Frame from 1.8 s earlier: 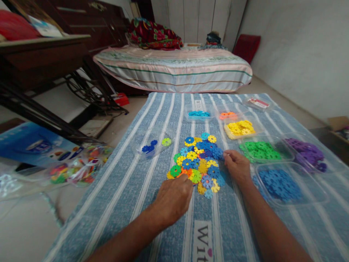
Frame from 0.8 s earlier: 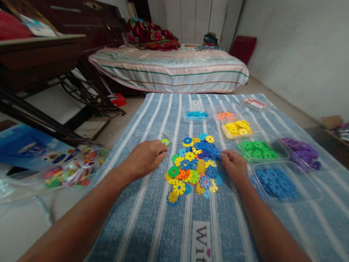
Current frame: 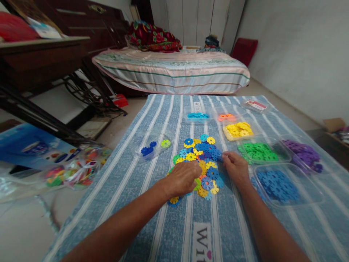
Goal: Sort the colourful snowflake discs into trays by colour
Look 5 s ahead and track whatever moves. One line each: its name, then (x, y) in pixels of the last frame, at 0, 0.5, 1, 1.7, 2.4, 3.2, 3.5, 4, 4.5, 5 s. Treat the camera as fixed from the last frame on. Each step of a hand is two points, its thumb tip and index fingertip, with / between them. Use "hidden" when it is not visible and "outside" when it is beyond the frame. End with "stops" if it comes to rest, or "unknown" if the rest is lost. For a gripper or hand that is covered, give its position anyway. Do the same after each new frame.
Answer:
lime green snowflake disc: (197, 182) (165, 143) (162, 139) (162, 139) (162, 139) hidden hidden hidden hidden hidden
lime green snowflake disc: hidden (193, 178) (193, 178) (196, 178) (178, 157) (162, 139) stops
left hand: (196, 182)/(196, 181) (162, 140)/(163, 142) (156, 136)/(159, 136) (194, 183)/(192, 178) (198, 183)/(198, 184) (159, 136)/(161, 137) (165, 140)/(165, 142) (174, 175)/(171, 173) (176, 166)/(173, 166) unknown

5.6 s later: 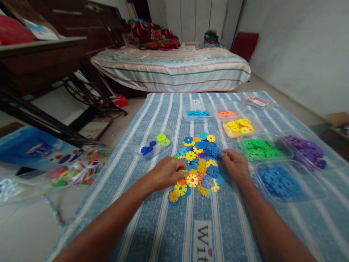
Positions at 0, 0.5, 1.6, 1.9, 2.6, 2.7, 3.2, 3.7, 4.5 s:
orange snowflake disc: (185, 175) (175, 172) (199, 155) hidden hidden hidden hidden hidden hidden
orange snowflake disc: (183, 179) (183, 179) (183, 179) (183, 179) (183, 179) (184, 180) (181, 176) (223, 105) hidden
left hand: (184, 174)/(182, 179) (173, 176)/(173, 174) (179, 164)/(180, 167) (168, 158)/(170, 161) stops
right hand: (223, 154)/(221, 154) (223, 155)/(221, 155) (201, 151)/(200, 155) unknown

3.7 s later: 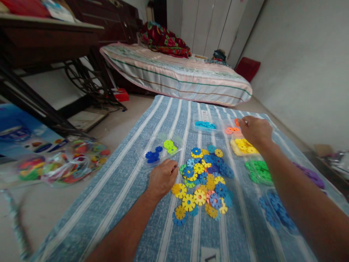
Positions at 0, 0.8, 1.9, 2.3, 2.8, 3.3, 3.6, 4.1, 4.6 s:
blue snowflake disc: (215, 200) hidden (216, 202) (223, 203) (222, 207) hidden hidden hidden hidden
right hand: (239, 121)/(242, 125) (203, 207)/(197, 191) (214, 196)/(216, 193) (221, 205)/(222, 198) (216, 212)/(214, 202) (222, 222)/(217, 213) (220, 220)/(218, 218) (208, 189)/(209, 196) (206, 192)/(205, 191)

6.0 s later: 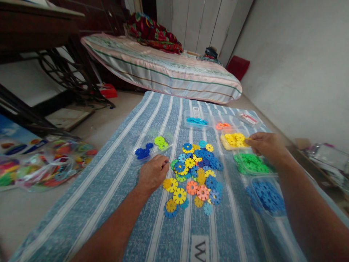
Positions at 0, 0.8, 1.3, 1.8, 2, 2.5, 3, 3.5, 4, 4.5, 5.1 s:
yellow snowflake disc: (201, 177) (201, 177) (202, 176) (201, 175) (201, 176) (211, 169) (210, 169) (242, 140) hidden hidden hidden
right hand: (243, 139)/(250, 145) (215, 177)/(214, 177) (202, 181)/(203, 170) (201, 178)/(202, 170) (202, 177)/(202, 175) (208, 167)/(214, 171) (210, 166)/(214, 170) (243, 134)/(243, 135) (218, 166)/(218, 169) (212, 182)/(216, 182) (219, 179)/(223, 188)

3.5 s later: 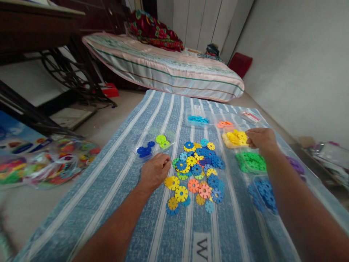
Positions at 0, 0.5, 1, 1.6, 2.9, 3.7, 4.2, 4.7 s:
right hand: (245, 132)/(245, 133) (219, 164)/(220, 167) (214, 180)/(217, 180) (221, 177)/(224, 186) (215, 181)/(217, 184) (241, 182)/(240, 180) (213, 176)/(216, 171) (219, 171)/(222, 184)

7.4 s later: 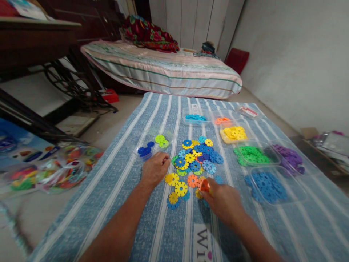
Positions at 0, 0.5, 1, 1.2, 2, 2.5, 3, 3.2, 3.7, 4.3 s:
orange snowflake disc: (205, 186) (203, 187) (223, 122) (219, 117) hidden hidden hidden hidden hidden hidden
orange snowflake disc: (193, 180) (193, 180) (193, 180) (193, 180) (193, 181) (217, 125) hidden hidden hidden hidden
yellow snowflake disc: (181, 188) (181, 188) (181, 188) (181, 188) (181, 188) (181, 188) (181, 188) (181, 188) (182, 188) (202, 173)
right hand: (204, 190)/(206, 183) (205, 191)/(207, 185) (225, 118)/(229, 124) (229, 111)/(230, 115) (193, 183)/(195, 180) (220, 123)/(222, 128) (203, 162)/(203, 167) (193, 186)/(192, 189) (182, 191)/(187, 188) (205, 170)/(208, 178)

